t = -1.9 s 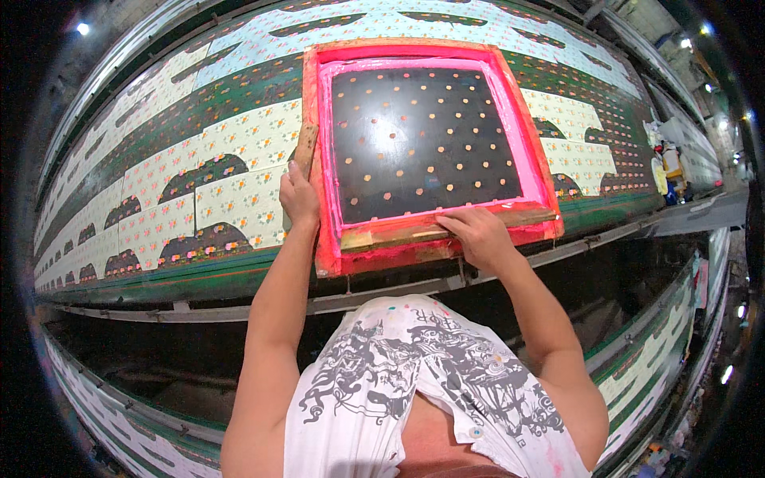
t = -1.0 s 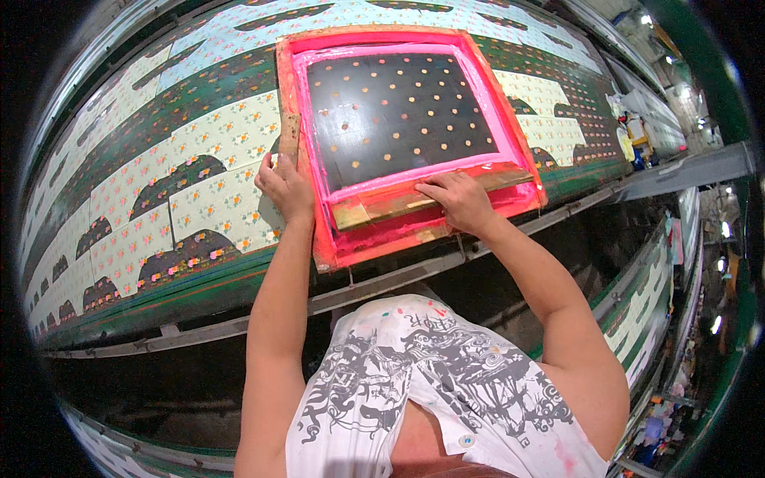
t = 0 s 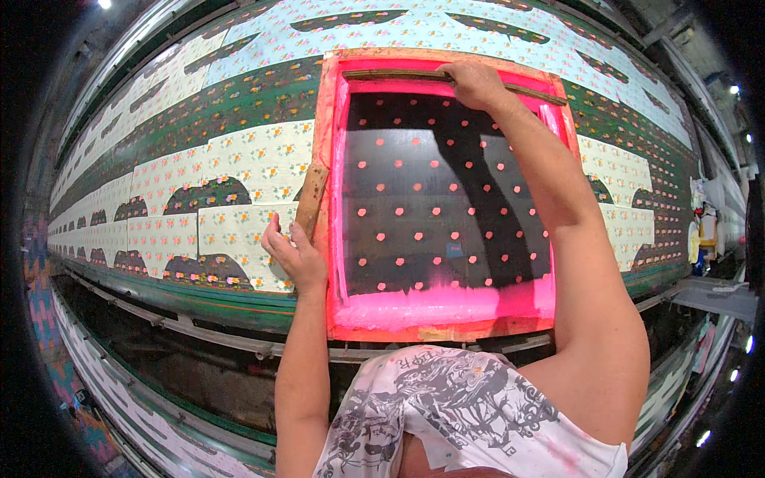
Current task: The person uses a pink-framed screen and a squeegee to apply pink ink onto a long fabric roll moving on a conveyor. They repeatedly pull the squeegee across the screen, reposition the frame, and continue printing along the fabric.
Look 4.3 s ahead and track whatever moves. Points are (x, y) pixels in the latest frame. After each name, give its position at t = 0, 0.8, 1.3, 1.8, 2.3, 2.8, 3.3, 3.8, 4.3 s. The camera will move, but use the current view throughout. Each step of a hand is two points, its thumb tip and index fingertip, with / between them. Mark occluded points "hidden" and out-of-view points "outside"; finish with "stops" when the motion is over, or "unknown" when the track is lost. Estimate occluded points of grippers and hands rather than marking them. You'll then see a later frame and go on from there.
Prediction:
pink-framed printing screen: (445, 191) (447, 202) (450, 208) (455, 187) (470, 194) (468, 198) (484, 197) (494, 213) (480, 202)
wooden squeegee: (457, 80) (470, 180) (470, 292) (468, 316) (465, 311) (466, 315) (481, 312) (489, 321) (473, 314)
left hand: (294, 225)/(276, 218) (298, 211)/(282, 203) (302, 200)/(285, 193) (296, 192)/(289, 193) (279, 196)/(277, 210) (277, 205)/(292, 209) (269, 202)/(291, 192) (271, 191)/(302, 182) (286, 190)/(307, 180)
right hand: (456, 83)/(438, 72) (468, 183)/(450, 171) (466, 300)/(453, 284) (457, 340)/(454, 312) (574, 252)/(581, 222) (601, 236)/(587, 215) (615, 229)/(595, 207) (630, 229)/(610, 204) (628, 225)/(611, 203)

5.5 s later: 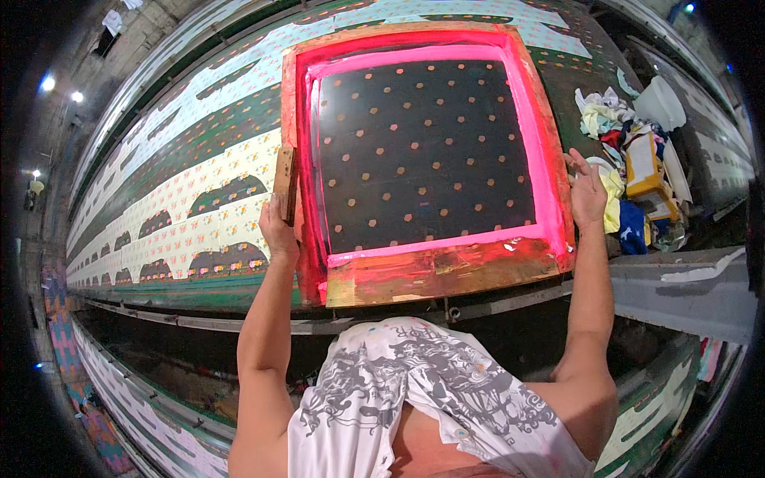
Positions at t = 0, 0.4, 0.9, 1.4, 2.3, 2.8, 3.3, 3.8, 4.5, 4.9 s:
wooden squeegee: (442, 272) (435, 266) (442, 261) (452, 263) (419, 114) (416, 106) (414, 60) (402, 67) (382, 162) (402, 144)
left hand: (272, 194)/(283, 195) (280, 190)/(294, 198) (301, 164)/(295, 173) (305, 145)/(303, 151) (294, 155)/(284, 148) stops
right hand: (595, 164)/(571, 151) (510, 241)/(506, 216) (461, 268)/(440, 252) (477, 271)/(451, 252) (431, 115)/(410, 108) (431, 107)/(408, 99) (422, 58)/(402, 53) (410, 67)/(396, 66) (394, 158)/(369, 165) (419, 126)/(398, 137)

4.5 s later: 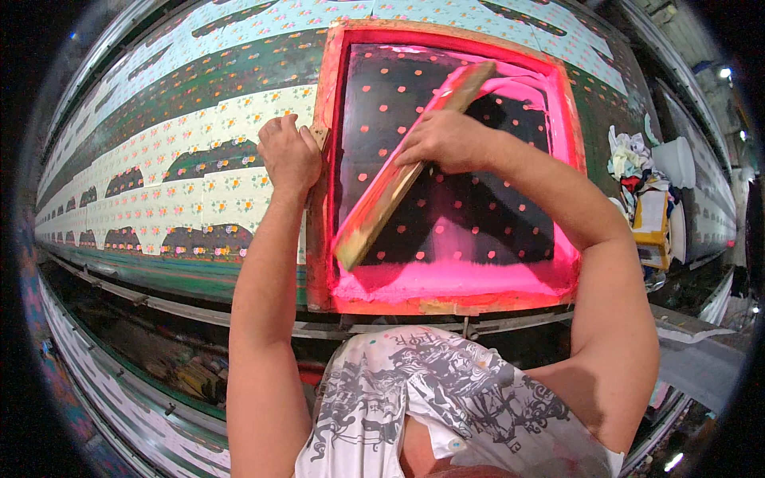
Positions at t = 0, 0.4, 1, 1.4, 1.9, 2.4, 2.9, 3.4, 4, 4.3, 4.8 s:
pink-framed printing screen: (448, 167) (447, 164) (443, 169) (448, 172) (447, 168) (452, 167) (461, 167) (488, 173) (533, 197) (659, 221) (635, 305)
wooden squeegee: (412, 161) (436, 143) (472, 67) (464, 197) (461, 276) (458, 290) (457, 283) (475, 289) (442, 358) (463, 387) (447, 385)
left hand: (303, 128)/(293, 115) (301, 131)/(292, 118) (303, 131)/(295, 117) (308, 122)/(301, 109) (313, 126)/(302, 117) (299, 167)/(298, 174) (282, 174)/(292, 184) (277, 161)/(291, 162) (232, 120)/(254, 113) (257, 72)/(280, 66) (450, 71)/(465, 76)
right hand: (428, 160)/(399, 163) (460, 129)/(434, 134) (479, 73)/(460, 64) (478, 201)/(457, 190) (476, 277)/(457, 263) (454, 319)/(454, 279) (594, 255)/(584, 238) (636, 277)/(617, 239) (613, 403)/(632, 346) (594, 450)/(633, 407) outside/(570, 472)

